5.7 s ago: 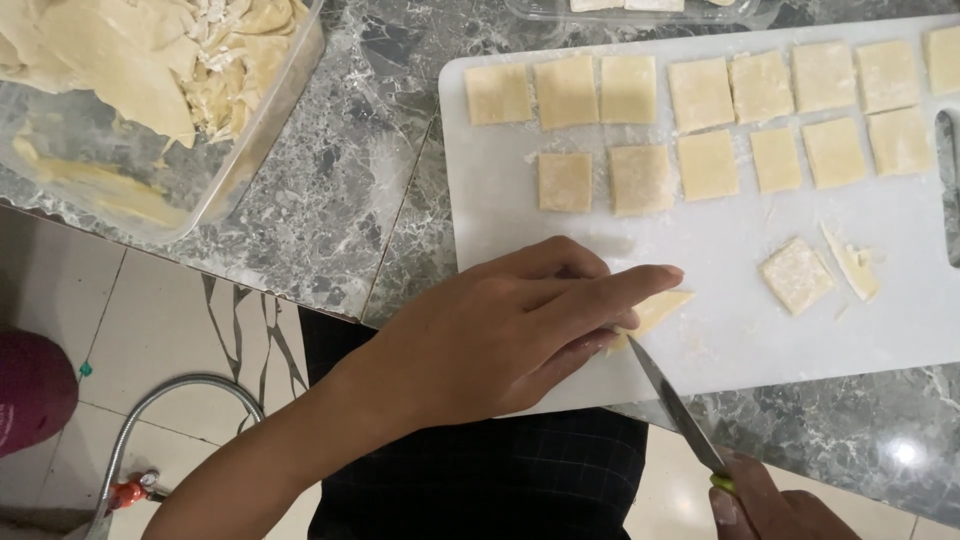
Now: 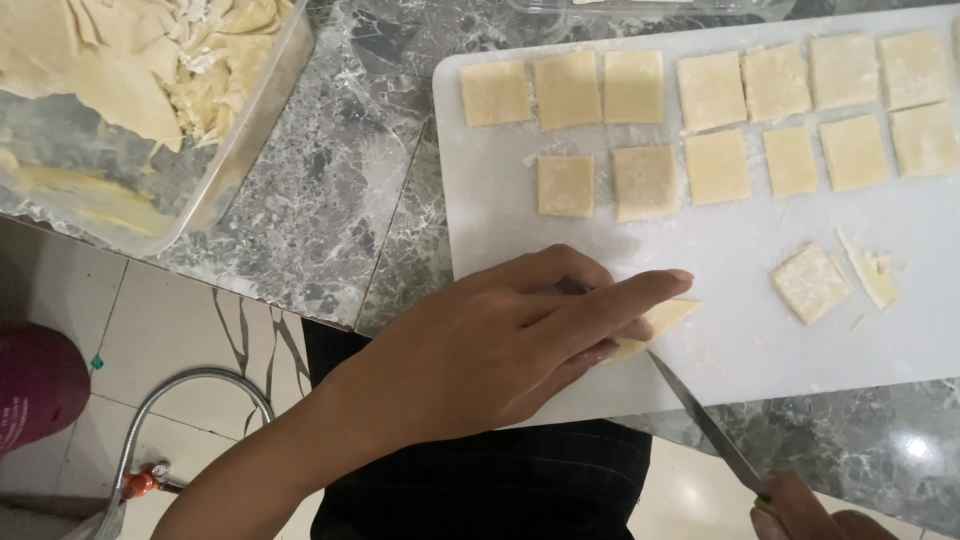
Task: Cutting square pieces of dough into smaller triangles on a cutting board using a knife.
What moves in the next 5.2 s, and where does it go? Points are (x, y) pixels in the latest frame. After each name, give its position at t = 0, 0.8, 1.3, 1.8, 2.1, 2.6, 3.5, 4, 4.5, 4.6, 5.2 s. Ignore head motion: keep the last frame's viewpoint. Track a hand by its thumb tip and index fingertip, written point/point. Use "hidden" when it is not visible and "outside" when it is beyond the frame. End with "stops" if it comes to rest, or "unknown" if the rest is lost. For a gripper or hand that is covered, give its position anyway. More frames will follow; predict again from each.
knife with green handle: (734, 457) (733, 439) (728, 437) (748, 443) (737, 437) (734, 436) (742, 432) (737, 426) (763, 446) (750, 436) (750, 424)
left hand: (614, 350)/(672, 279) (607, 348)/(670, 280) (602, 349)/(666, 273) (602, 350)/(671, 274) (595, 353)/(675, 287) (600, 352)/(672, 282) (603, 354)/(678, 283) (600, 351)/(671, 269) stops
right hand: (770, 500)/(775, 500) (761, 493)/(755, 469) (770, 500)/(762, 451) (756, 495)/(775, 501) (750, 487)/(764, 491) (768, 497)/(761, 443) (746, 476)/(762, 496) (784, 493)/(761, 462) (765, 497)/(777, 492) (758, 484)/(786, 506) (779, 466)/(770, 460)

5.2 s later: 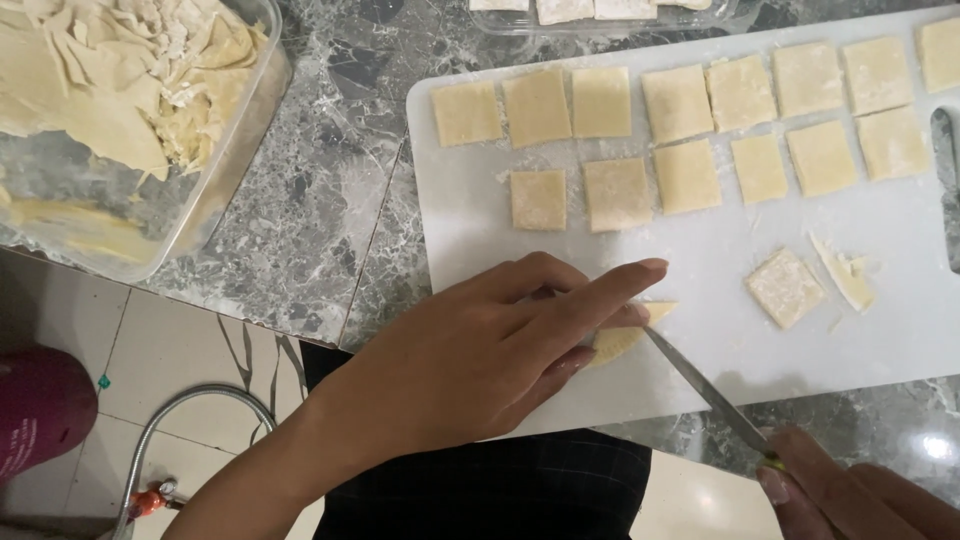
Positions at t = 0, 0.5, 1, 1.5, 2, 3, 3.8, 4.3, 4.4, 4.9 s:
knife with green handle: (744, 428) (731, 426) (750, 441) (744, 431) (751, 445) (742, 420) (758, 429) (754, 425) (750, 422) (835, 424)
triangular piece of dough: (622, 333) (627, 333) (631, 331) (626, 334) (629, 334) (628, 335) (630, 336) (628, 336) (628, 335) (642, 336)
left hand: (583, 353)/(644, 273) (624, 318)/(692, 239) (635, 326)/(690, 250) (624, 319)/(688, 252) (629, 320)/(690, 253) (623, 321)/(687, 254) (616, 319)/(689, 251) (624, 321)/(689, 254) (632, 325)/(689, 253) (633, 314)/(639, 283)
right hand: (774, 469)/(766, 463) (768, 496)/(758, 436) (765, 492)/(785, 502) (776, 477)/(775, 478) (774, 488)/(776, 457) (779, 479)/(772, 437) (786, 466)/(783, 490) (791, 468)/(776, 449) (786, 479)/(786, 430) (846, 443)/(841, 462)

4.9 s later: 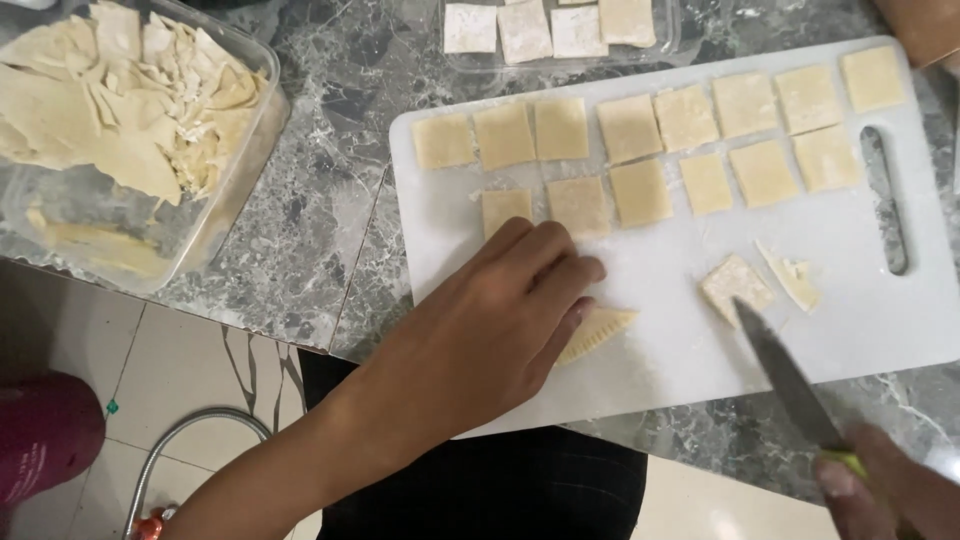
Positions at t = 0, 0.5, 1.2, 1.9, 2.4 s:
knife with green handle: (821, 430) (823, 397) (835, 388) stops
triangular piece of dough: (594, 330) (616, 328) (447, 218) (469, 187) hidden
left hand: (586, 311)/(591, 283) (560, 324)/(597, 326) (445, 210)/(467, 137) (461, 178)/(487, 109) (603, 178)/(647, 109)
right hand: (832, 449)/(828, 469) (820, 414)/(826, 406) (829, 408)/(844, 382) (827, 407)/(843, 372) (831, 405)/(817, 387)

